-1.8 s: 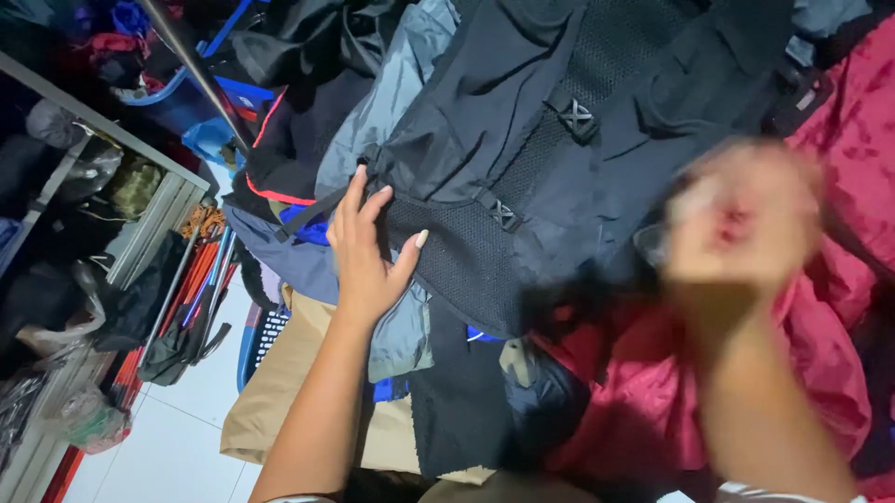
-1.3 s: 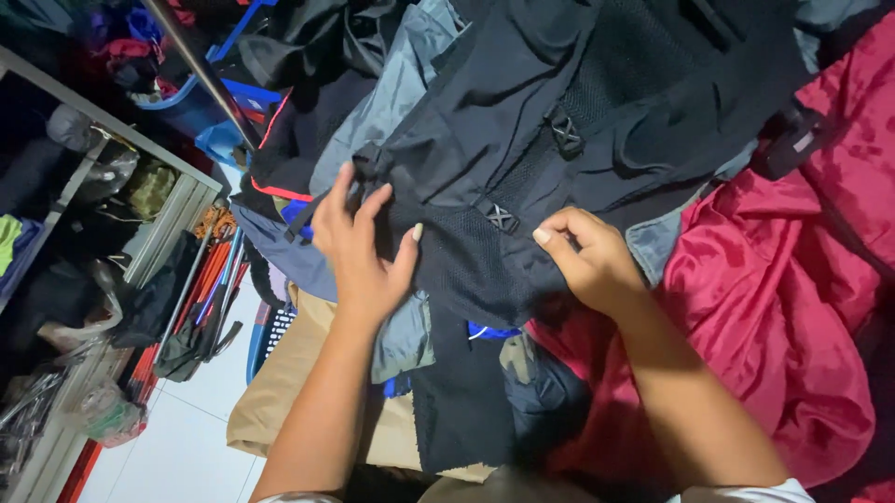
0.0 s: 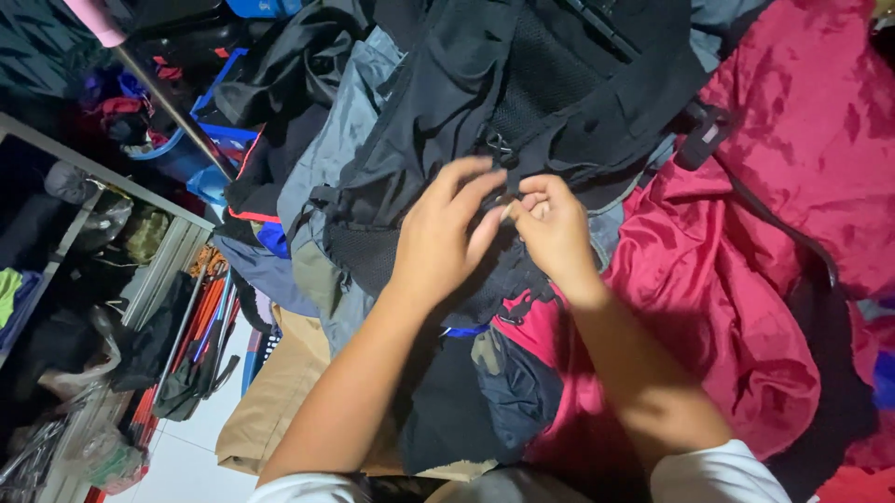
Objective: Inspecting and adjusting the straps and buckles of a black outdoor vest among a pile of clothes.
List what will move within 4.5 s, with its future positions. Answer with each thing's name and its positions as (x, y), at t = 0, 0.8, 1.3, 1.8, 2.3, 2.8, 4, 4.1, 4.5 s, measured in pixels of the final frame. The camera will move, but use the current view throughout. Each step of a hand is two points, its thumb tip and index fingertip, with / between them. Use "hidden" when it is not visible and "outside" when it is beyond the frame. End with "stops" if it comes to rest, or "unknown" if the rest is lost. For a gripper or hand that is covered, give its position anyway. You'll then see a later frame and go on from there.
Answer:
black outdoor vest: (510, 126) (510, 122) (527, 150) (529, 161) (528, 154) stops
left hand: (502, 211)/(504, 175) (491, 150)/(492, 127) (415, 195)/(423, 169) (357, 221)/(333, 190) (318, 217)/(316, 193) (323, 231)/(320, 207) (294, 255)/(294, 238) (292, 249)/(288, 237) (289, 268)/(294, 283)
right hand: (514, 206)/(524, 189) (528, 219)/(523, 203) (548, 274)/(560, 255) (568, 257)/(576, 262) (607, 256)/(615, 262) (606, 260)/(617, 263) (403, 247)/(394, 217) (405, 248)/(400, 225) (412, 244)/(408, 229)

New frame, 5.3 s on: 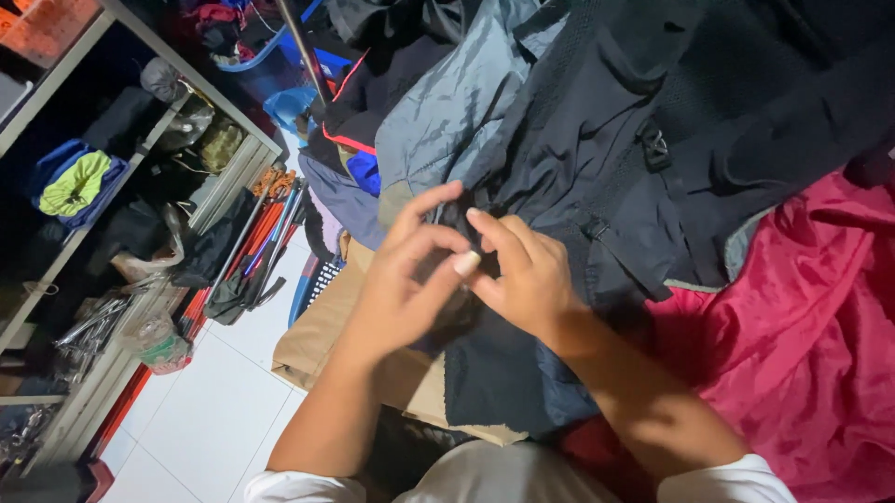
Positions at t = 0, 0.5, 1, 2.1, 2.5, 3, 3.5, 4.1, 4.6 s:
black outdoor vest: (657, 140) (664, 139) (667, 140) (650, 163) (637, 172) (637, 177) (620, 172) (612, 171) (607, 178)
left hand: (473, 260)/(471, 254) (480, 245)/(498, 211) (467, 221)/(467, 196) (538, 266)/(559, 233) (558, 267)/(579, 246) (558, 280)/(579, 246) (454, 192)/(451, 155) (433, 156)/(430, 155) (427, 155)/(428, 160)
right hand: (465, 253)/(468, 213) (504, 236)/(497, 224) (544, 248)/(521, 238) (604, 305)/(627, 261) (603, 358)/(590, 325) (641, 279)/(643, 253) (586, 273)/(606, 236) (602, 273)/(613, 252) (860, 220)/outside

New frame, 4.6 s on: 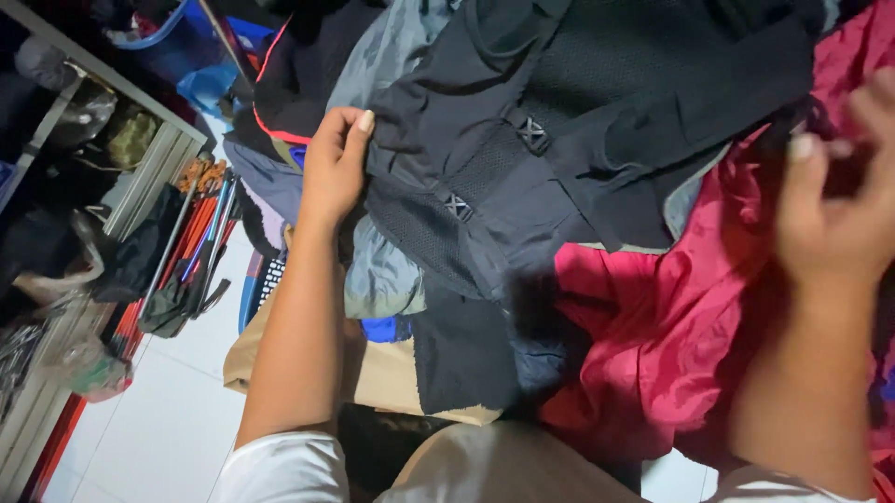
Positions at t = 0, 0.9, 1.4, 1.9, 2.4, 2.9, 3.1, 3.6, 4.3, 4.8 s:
black outdoor vest: (559, 126) (548, 117) (544, 130) (520, 137) (522, 158) (490, 186) (505, 61) outside hidden hidden
black clip hanger with metal hook: (790, 126) outside outside outside (621, 25) outside outside hidden hidden hidden
left hand: (366, 122)/(369, 128) (463, 214)/(435, 150) (487, 233)/(441, 163) (475, 225)/(436, 164) (468, 224)/(438, 167) (388, 261)/(392, 240) (410, 64)/(428, 86) outside unknown
right hand: (809, 139)/(854, 99) (847, 72)/(840, 57) (787, 49)/(780, 33) (740, 64)/(730, 59) (675, 99)/(649, 113) (711, 140)/(713, 148) (735, 138)/(766, 123) unknown

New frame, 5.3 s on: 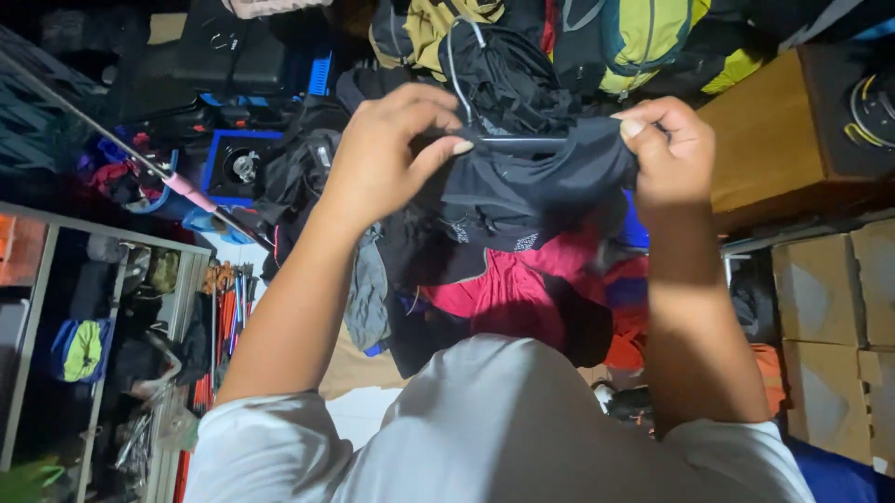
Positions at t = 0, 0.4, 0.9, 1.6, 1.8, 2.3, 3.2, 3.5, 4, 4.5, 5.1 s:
black outdoor vest: (524, 189) (478, 198) (435, 235) (454, 205) (456, 208) (452, 211) (430, 199) (429, 194) (430, 198) (431, 198) (438, 204)
black clip hanger with metal hook: (496, 141) (482, 150) (416, 193) (416, 151) (432, 149) (440, 162) stops
left hand: (457, 146)/(448, 128) (278, 126)/(273, 111) (277, 256)/(347, 244) (364, 252)/(354, 242) (360, 267)/(355, 260) (371, 250)/(370, 251) (408, 266)/(403, 249) (405, 266)/(402, 249) (406, 265)/(405, 249) (402, 268)/(399, 254) (409, 264)/(410, 251)
right hand: (637, 132)/(628, 123) (643, 138)/(630, 124) (546, 141)/(535, 135) (563, 146)/(560, 145) (570, 175)/(582, 158) (497, 246)/(497, 240) (416, 270)/(420, 256) (422, 266)/(422, 260) (423, 272)/(434, 270) (444, 268)/(441, 260) (432, 284)/(433, 277)

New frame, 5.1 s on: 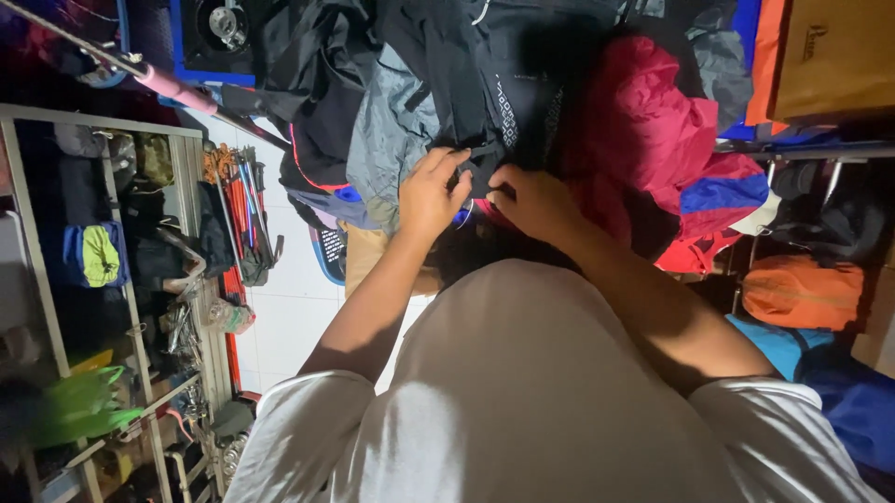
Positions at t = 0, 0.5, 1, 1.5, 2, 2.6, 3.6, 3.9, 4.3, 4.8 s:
black outdoor vest: (506, 84) (520, 90) (524, 87) (526, 85) (520, 89) (525, 86) (530, 81) (530, 83) stops
left hand: (469, 170)/(470, 154) (467, 170)/(469, 152) (476, 209)/(483, 194) (509, 213)/(510, 196) (466, 182)/(479, 185) (433, 182)/(478, 190) (449, 163)/(479, 182) (452, 152)/(466, 161) (448, 156)/(454, 162) (471, 156)/(476, 168)
right hand: (499, 194)/(497, 183) (504, 206)/(502, 211) (533, 188)/(518, 172) (536, 195)/(526, 187) (511, 201)/(500, 188) (504, 194)/(507, 189) (503, 193)/(503, 187) (512, 193)/(513, 194) (512, 196)/(513, 191) (516, 195)/(515, 186)

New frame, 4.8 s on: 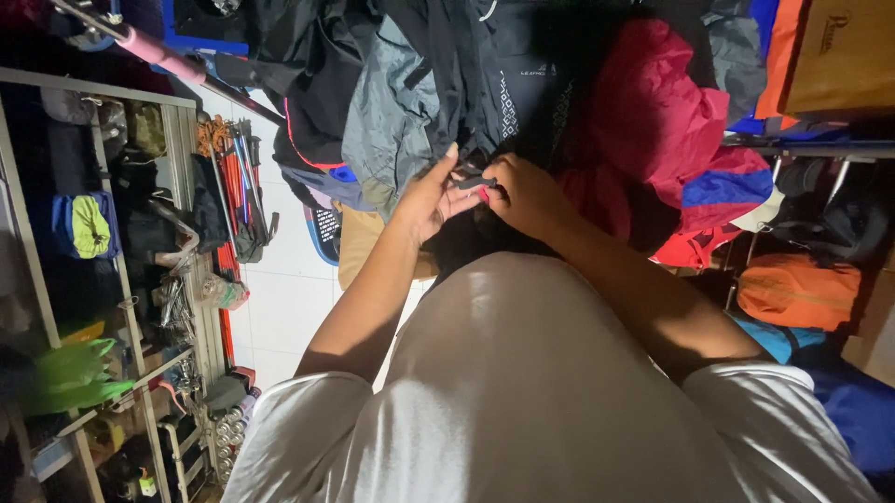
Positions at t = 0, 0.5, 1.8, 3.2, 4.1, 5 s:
black outdoor vest: (508, 81) (516, 85) (512, 103) (509, 78) (516, 69) (517, 66)
left hand: (452, 151)/(459, 163) (435, 157)/(434, 169) (494, 215)/(484, 217) (430, 134)/(446, 121) (461, 128)/(468, 140) (506, 173)/(491, 144)
right hand: (495, 192)/(495, 183) (491, 197)/(493, 194) (582, 218)/(587, 208) (571, 220)/(572, 221) (522, 177)/(535, 145) (532, 169)/(540, 156)

